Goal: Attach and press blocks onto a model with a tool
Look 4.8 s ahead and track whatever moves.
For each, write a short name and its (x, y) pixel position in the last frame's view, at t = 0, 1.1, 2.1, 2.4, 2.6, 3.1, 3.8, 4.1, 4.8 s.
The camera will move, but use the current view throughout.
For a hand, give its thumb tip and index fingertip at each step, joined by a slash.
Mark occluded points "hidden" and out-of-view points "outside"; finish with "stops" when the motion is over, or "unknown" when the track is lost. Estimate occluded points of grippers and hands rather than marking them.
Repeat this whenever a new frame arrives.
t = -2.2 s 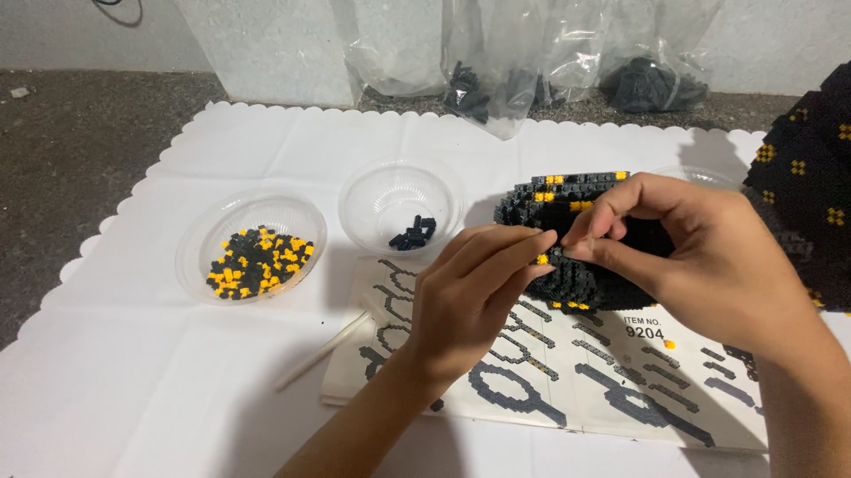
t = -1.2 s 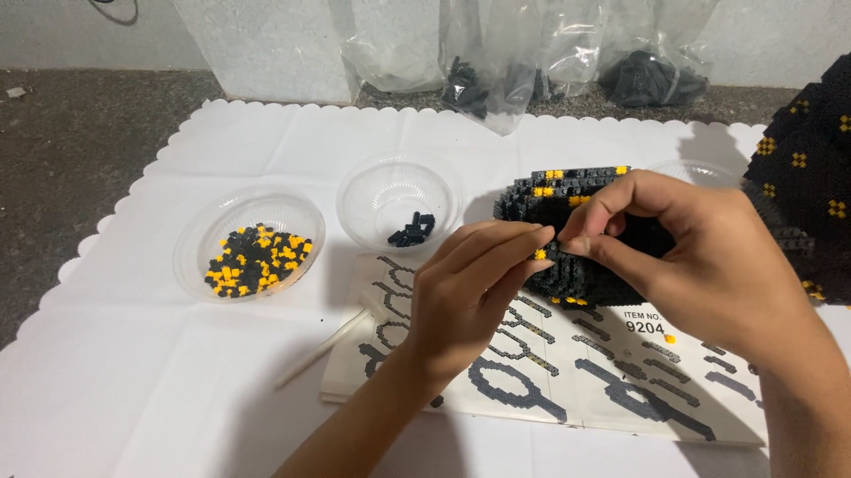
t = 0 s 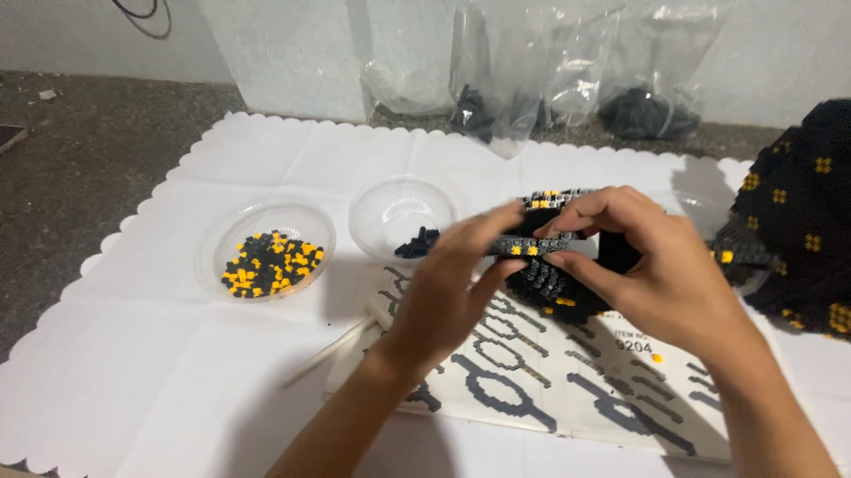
black and yellow oval block model: (585, 252) (625, 280) (628, 280) (630, 280) (627, 277) (627, 277) (622, 281) (629, 285) (631, 283)
small white plastic mallet: (338, 344) (540, 287) (535, 286) (537, 283) (534, 283) (544, 287) (568, 283) (549, 313) (550, 300)
left hand: (514, 267)/(510, 214) (512, 330)/(516, 300) (500, 330)/(512, 283) (501, 327)/(513, 280) (496, 328)/(512, 279) (512, 334)/(520, 283) (520, 341)/(534, 284) (510, 368)/(520, 337) (513, 355)/(523, 323)
right hand: (553, 261)/(555, 228) (578, 274)/(574, 241) (576, 273)/(580, 234) (578, 272)/(585, 235) (577, 272)/(583, 237) (577, 271)/(580, 236) (578, 317)/(576, 228) (581, 318)/(572, 242) (583, 322)/(570, 246)

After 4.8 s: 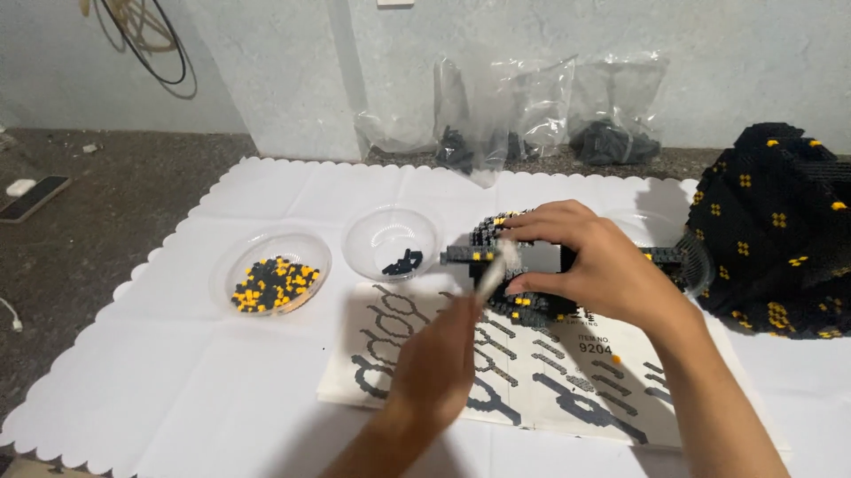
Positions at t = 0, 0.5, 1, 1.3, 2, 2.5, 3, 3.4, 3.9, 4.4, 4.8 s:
small white plastic mallet: (488, 284) (474, 311) (472, 294) (455, 305) (377, 339) (337, 356) stops
left hand: (463, 332)/(472, 307) (463, 342)/(479, 324) (452, 338)/(467, 327) (437, 338)/(464, 318) (335, 358)/(345, 357) (506, 282)/(496, 230) (503, 283)/(498, 244) stops
right hand: (508, 297)/(499, 239) (514, 303)/(502, 242) (512, 303)/(502, 239) (512, 302)/(500, 240) (516, 308)/(497, 230) (528, 299)/(542, 219) (521, 290)/(555, 241) (524, 284)/(551, 239) (534, 271)/(552, 239) (536, 270)/(555, 238) (538, 280)/(557, 242)

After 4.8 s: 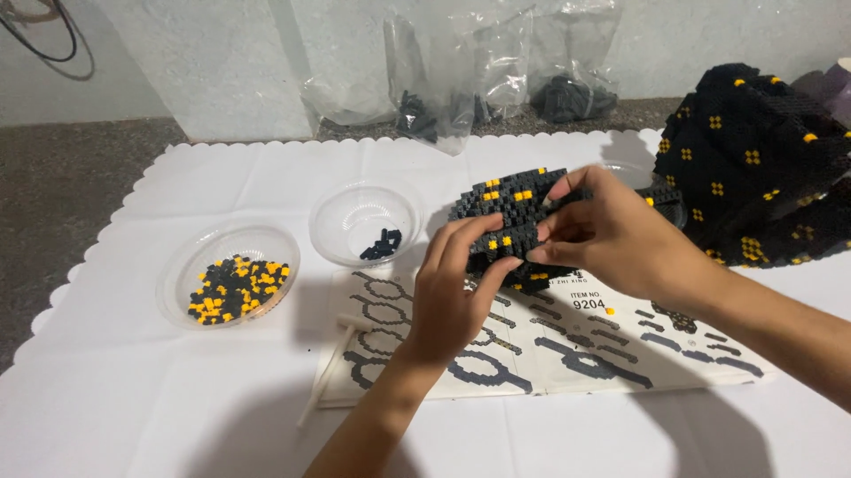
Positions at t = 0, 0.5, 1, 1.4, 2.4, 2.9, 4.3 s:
right hand: (539, 250)/(555, 207) (532, 243)/(550, 199) (540, 251)/(553, 199) (538, 253)/(552, 201) (542, 255)/(562, 198) (543, 236)/(559, 197) (561, 263)/(545, 204)

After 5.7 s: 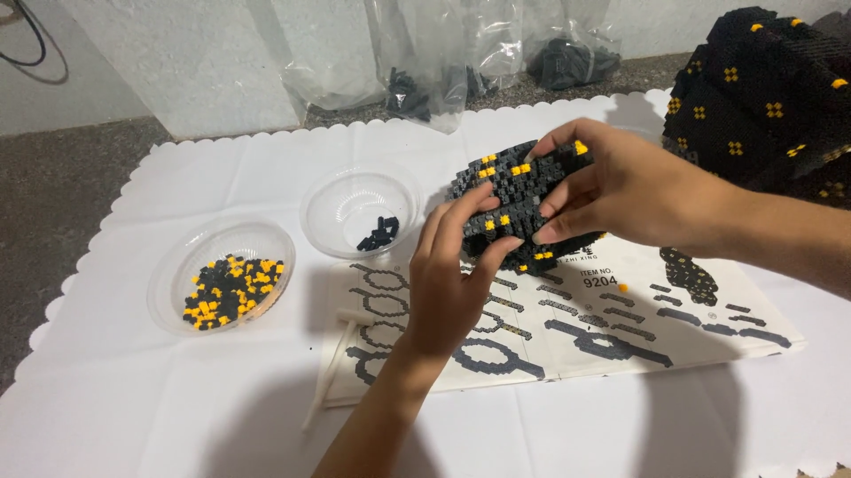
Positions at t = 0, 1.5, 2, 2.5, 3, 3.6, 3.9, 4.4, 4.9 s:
black and yellow oval block model: (535, 203) (540, 207) (536, 206) (535, 204) (535, 205) (540, 205) (542, 206) (565, 213) (566, 221)
left hand: (514, 234)/(488, 187) (516, 239)/(491, 190) (515, 238)/(490, 190) (515, 238)/(491, 190) (516, 237)/(495, 192) (524, 241)/(502, 196) (524, 240)/(503, 193) (525, 254)/(507, 231) (540, 282)/(516, 276)
right hand: (550, 232)/(538, 162) (556, 236)/(525, 172) (550, 235)/(524, 168) (542, 223)/(530, 166) (534, 189)/(542, 153) (532, 205)/(545, 155) (533, 204)/(544, 153) (618, 198)/(613, 158) (620, 254)/(613, 199)

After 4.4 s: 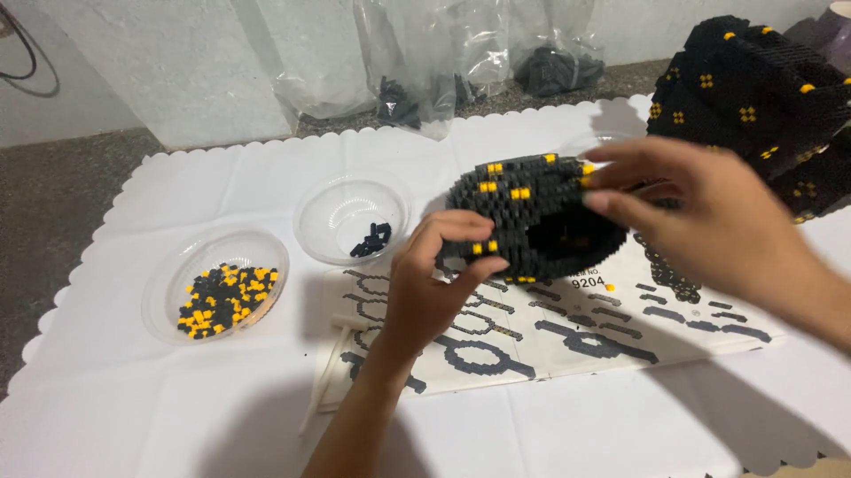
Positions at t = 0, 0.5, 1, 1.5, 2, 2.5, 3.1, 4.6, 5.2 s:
black and yellow oval block model: (537, 218) (540, 225) (527, 220) (519, 218) (517, 215) (514, 211) stops
left hand: (501, 257)/(483, 236) (515, 284)/(492, 279) (470, 266)/(454, 254) (464, 260)/(448, 243) (461, 249)/(445, 233) (459, 244)/(445, 218) (457, 240)/(447, 215) (430, 227)/(424, 210) (428, 229)/(423, 214)
right hand: (588, 202)/(583, 163) (593, 255)/(584, 203) (561, 257)/(556, 205) (551, 245)/(552, 191) (653, 196)/(639, 187) (651, 197)/(631, 189) (604, 228)/(600, 214) (602, 234)/(614, 249) (592, 245)/(595, 235)

